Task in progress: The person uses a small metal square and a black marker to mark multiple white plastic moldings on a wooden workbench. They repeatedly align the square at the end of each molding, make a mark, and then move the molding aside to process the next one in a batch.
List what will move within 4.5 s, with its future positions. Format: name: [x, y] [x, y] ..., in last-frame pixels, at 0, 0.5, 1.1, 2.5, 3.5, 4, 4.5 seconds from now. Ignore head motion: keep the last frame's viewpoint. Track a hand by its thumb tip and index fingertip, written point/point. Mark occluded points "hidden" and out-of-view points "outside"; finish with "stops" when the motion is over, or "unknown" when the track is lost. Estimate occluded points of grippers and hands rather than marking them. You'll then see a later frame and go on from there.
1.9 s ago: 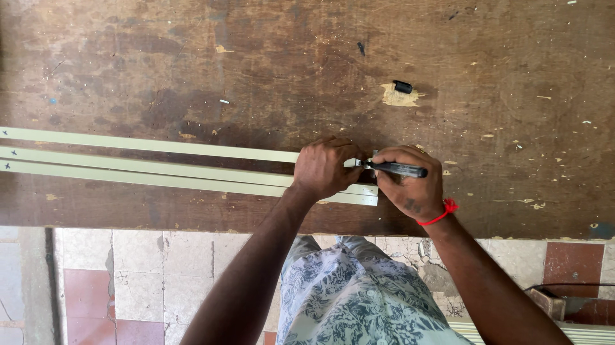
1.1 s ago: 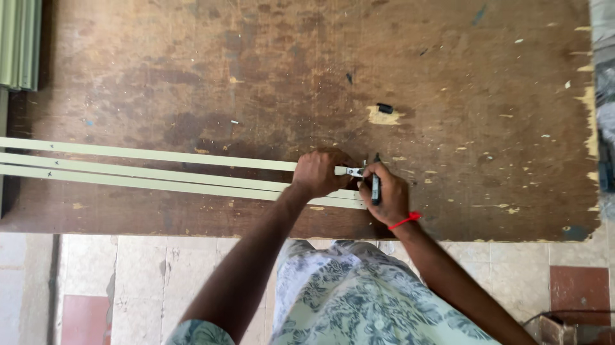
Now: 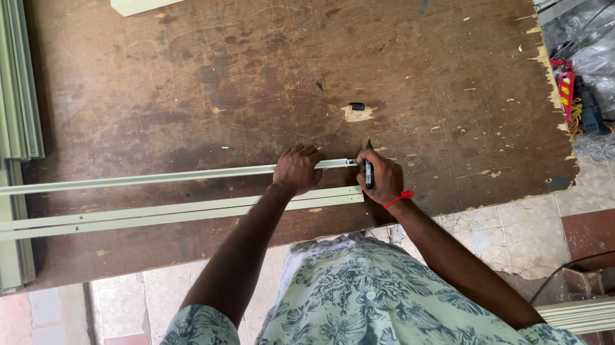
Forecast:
black marker: [369, 168] [364, 173] [370, 164] [351, 165] [403, 173] [381, 172] [372, 175]
small metal square bracket: [353, 162] [341, 167] [339, 167] [335, 168] [386, 171] [364, 175] [357, 176]
white molding marked x: [178, 176] [172, 178] [167, 183] [159, 183] [175, 168] stops
white molding marked x: [183, 208] [183, 208] [183, 208] [183, 208] [177, 195] [181, 189] [184, 186]
left hand: [318, 169]/[321, 156] [351, 180]/[345, 155] [343, 179]/[345, 155] [332, 178]/[339, 156] [324, 199]/[321, 173] [320, 183]/[323, 171] [346, 184]/[345, 166]
right hand: [363, 172]/[362, 160] [359, 176]/[353, 160] [353, 163]/[354, 159] [346, 176]/[347, 165] [390, 177]/[395, 169] [371, 180]/[373, 173] [373, 190]/[363, 173]

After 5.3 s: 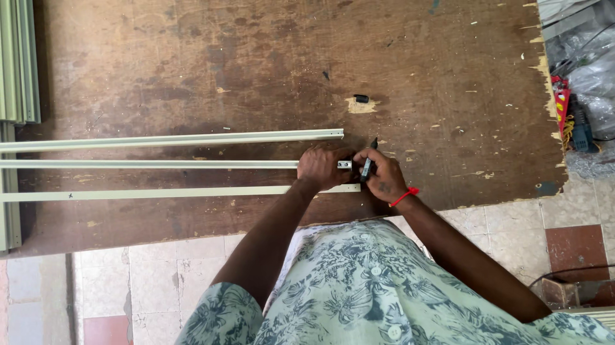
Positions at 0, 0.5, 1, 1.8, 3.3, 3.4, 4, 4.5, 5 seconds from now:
black marker: [368, 162] [373, 160] [361, 161] [369, 162] [371, 174] [369, 175] [381, 173] [365, 177] [359, 175]
small metal square bracket: [345, 165] [344, 164] [342, 164] [350, 165] [354, 176] [354, 176] [348, 175] stops
white molding marked x: [177, 164] [174, 164] [171, 164] [172, 164] [173, 148] stops
white molding marked x: [181, 193] [181, 193] [181, 193] [181, 193] [180, 179] [180, 179] [181, 178] [179, 179] [176, 179]
left hand: [358, 175]/[352, 151] [352, 179]/[350, 151] [348, 176]/[343, 155] [338, 170]/[340, 154] [320, 182]/[326, 167] [322, 181]/[327, 167] [356, 189]/[351, 162] [351, 188]/[352, 164] [346, 186]/[348, 164]
right hand: [364, 166]/[358, 154] [357, 159]/[360, 157] [352, 167]/[350, 157] [360, 172]/[365, 161] [365, 188]/[362, 175] [364, 188]/[360, 173] [370, 173]/[367, 160] [355, 178]/[357, 170] [351, 180]/[353, 171]

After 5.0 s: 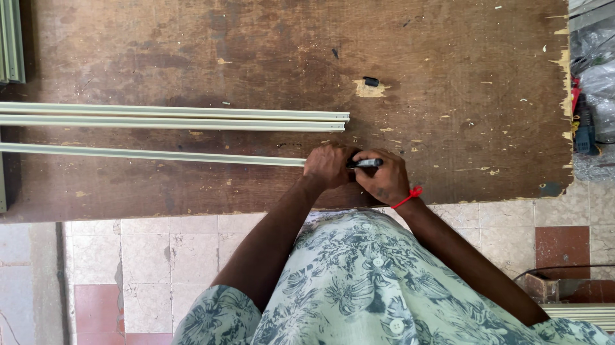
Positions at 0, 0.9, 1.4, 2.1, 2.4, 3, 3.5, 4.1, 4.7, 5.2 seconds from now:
black marker: [366, 163] [434, 157] [308, 132] [433, 135] [491, 46] outside outside [448, 32] [395, 110] [461, 99]
small metal square bracket: [350, 165] [416, 153] [416, 163] [416, 163] [416, 163] hidden hidden hidden hidden [438, 99]
white molding marked x: [174, 111] [149, 112] [42, 131] [261, 137] [407, 20] outside outside stops
white molding marked x: [173, 123] [150, 124] [51, 140] [262, 132] [405, 14] outside outside stops
white molding marked x: [177, 155] [151, 138] [41, 152] [262, 127] outside outside outside stops
white molding marked 1: hidden hidden hidden outside outside outside outside [271, 89] [261, 117] [216, 102]
white molding marked 1: hidden hidden hidden outside outside outside outside [274, 99] [261, 124] [216, 111]
white molding marked 1: hidden outside outside outside outside outside outside [279, 115] [276, 137] [214, 126]
left hand: [351, 174]/[354, 152] [313, 143]/[313, 108] [246, 146]/[202, 128] [177, 136]/[200, 123] [315, 38]/[318, 58] outside outside [253, 116]/[245, 77] [197, 140]/[193, 111] [355, 128]/[361, 108]
right hand: [357, 168]/[360, 159] [420, 158]/[427, 147] [305, 151]/[302, 128] [420, 151]/[424, 121] [481, 67]/[481, 28] [466, 23]/outside outside [364, 54]/[363, 21] [343, 96]/[339, 70] [444, 105]/[454, 90]

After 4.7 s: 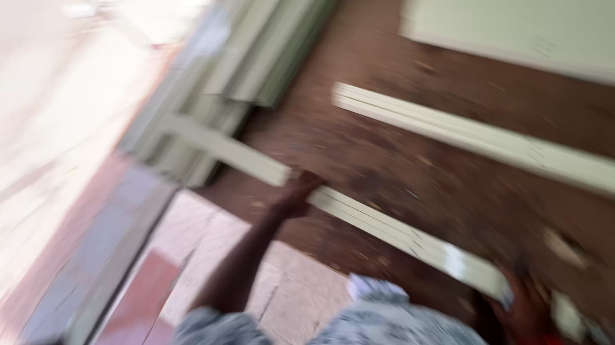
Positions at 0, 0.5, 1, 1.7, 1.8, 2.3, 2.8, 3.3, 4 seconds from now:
black marker: [506, 292] [574, 312] [565, 315] [564, 333] [559, 332] [542, 329] [555, 340] [539, 328] [508, 321]
small metal square bracket: hidden [546, 294] [533, 307] [531, 318] [526, 318] [495, 303] [491, 303] [485, 302] [479, 304]
white molding marked 1: [370, 211] [358, 186] stops
white molding marked 1: [367, 218] [340, 188] stops
white molding marked 1: [364, 225] [337, 195] [335, 203] [338, 208] [338, 208] [343, 208] [345, 210] [345, 211] [334, 211]
left hand: [313, 202]/[324, 180] [453, 276]/[467, 263] [464, 281]/[471, 275] [492, 310]/[495, 296] [486, 307]/[497, 295] [500, 312]/[505, 299] [497, 311]/[503, 300] [495, 312]/[496, 300] [484, 318]/[496, 297]
right hand: [459, 245]/[467, 224] [551, 306]/[568, 298] [543, 323]/[554, 311] [538, 327]/[553, 323] [534, 326]/[547, 321] [523, 333]/[529, 316] [537, 324]/[536, 321] [528, 328]/[535, 318] [497, 333]/[510, 314]

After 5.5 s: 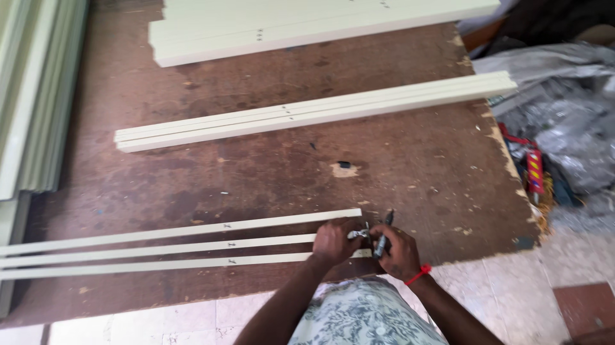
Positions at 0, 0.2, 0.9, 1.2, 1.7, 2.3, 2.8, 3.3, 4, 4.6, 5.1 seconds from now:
black marker: [382, 235] [382, 234] [384, 226] [371, 226] [380, 222] [370, 223] [383, 222] [381, 208] [384, 211] [369, 207] [378, 212]
small metal square bracket: [358, 234] [358, 235] [357, 228] [353, 227] [356, 228] [353, 228] [367, 226] [364, 211] [354, 215] [349, 217] [361, 215]
white molding marked 1: [183, 231] [183, 231] [183, 231] [183, 231] [183, 231] [183, 231] [183, 231] [200, 230] [202, 229] [197, 231] [192, 234]
white molding marked 1: [184, 248] [198, 249] [204, 242] [216, 237] [207, 239] [204, 238] [202, 239] [204, 249] stops
left hand: [360, 239]/[359, 228] [361, 238]/[360, 228] [358, 233]/[356, 225] [360, 229]/[357, 219] [359, 233]/[357, 224] [360, 232]/[353, 225] [359, 233]/[358, 222] [346, 222]/[346, 208] [353, 219]/[354, 211] [349, 222]/[349, 213] [338, 227]/[337, 214]
right hand: [379, 244]/[374, 230] [377, 239]/[374, 226] [371, 224]/[374, 221] [369, 229]/[367, 219] [371, 227]/[370, 218] [361, 224]/[371, 221] [376, 228]/[378, 219] [372, 213]/[373, 203] [368, 209]/[371, 208] [357, 215]/[363, 209] [368, 219]/[371, 210]

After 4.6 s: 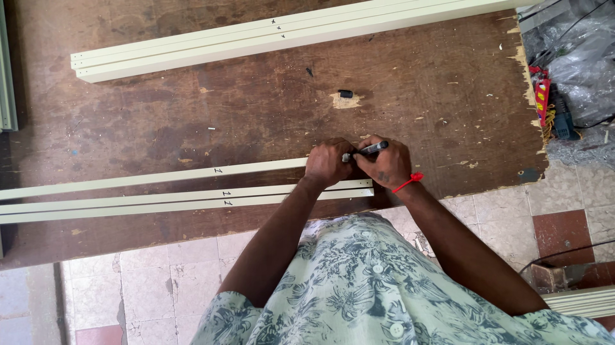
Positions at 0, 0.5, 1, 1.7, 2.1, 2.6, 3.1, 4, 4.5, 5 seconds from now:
black marker: [371, 148] [380, 152] [388, 153] [374, 157] [393, 157] [383, 157] [374, 159] [385, 152] [417, 161] [397, 157]
small metal square bracket: [348, 157] [361, 156] [372, 155] [354, 158] [356, 159] [354, 162] [352, 162] [367, 158] [398, 161] [378, 162]
white molding marked 1: [179, 175] [175, 179] [183, 173] [185, 169] [186, 165] [181, 170] [178, 172] [173, 172] [175, 157] [175, 157]
white molding marked 1: [185, 196] [185, 196] [185, 196] [185, 196] [185, 196] [185, 196] [185, 196] [185, 196] [183, 190] [184, 181]
left hand: [348, 163]/[348, 153] [335, 168]/[334, 153] [326, 169]/[334, 155] [357, 168]/[357, 144] [361, 171]/[359, 149] [359, 171]/[359, 151] [351, 168]/[355, 151] [341, 159]/[346, 150] [344, 170]/[333, 173] [333, 177]/[332, 165]
right hand: [357, 156]/[364, 149] [369, 159]/[372, 150] [379, 160]/[384, 150] [369, 169]/[366, 149] [377, 155]/[375, 147] [368, 158]/[371, 154] [366, 165]/[363, 154] [376, 163]/[378, 153] [404, 169]/[410, 160] [387, 169]/[389, 158]

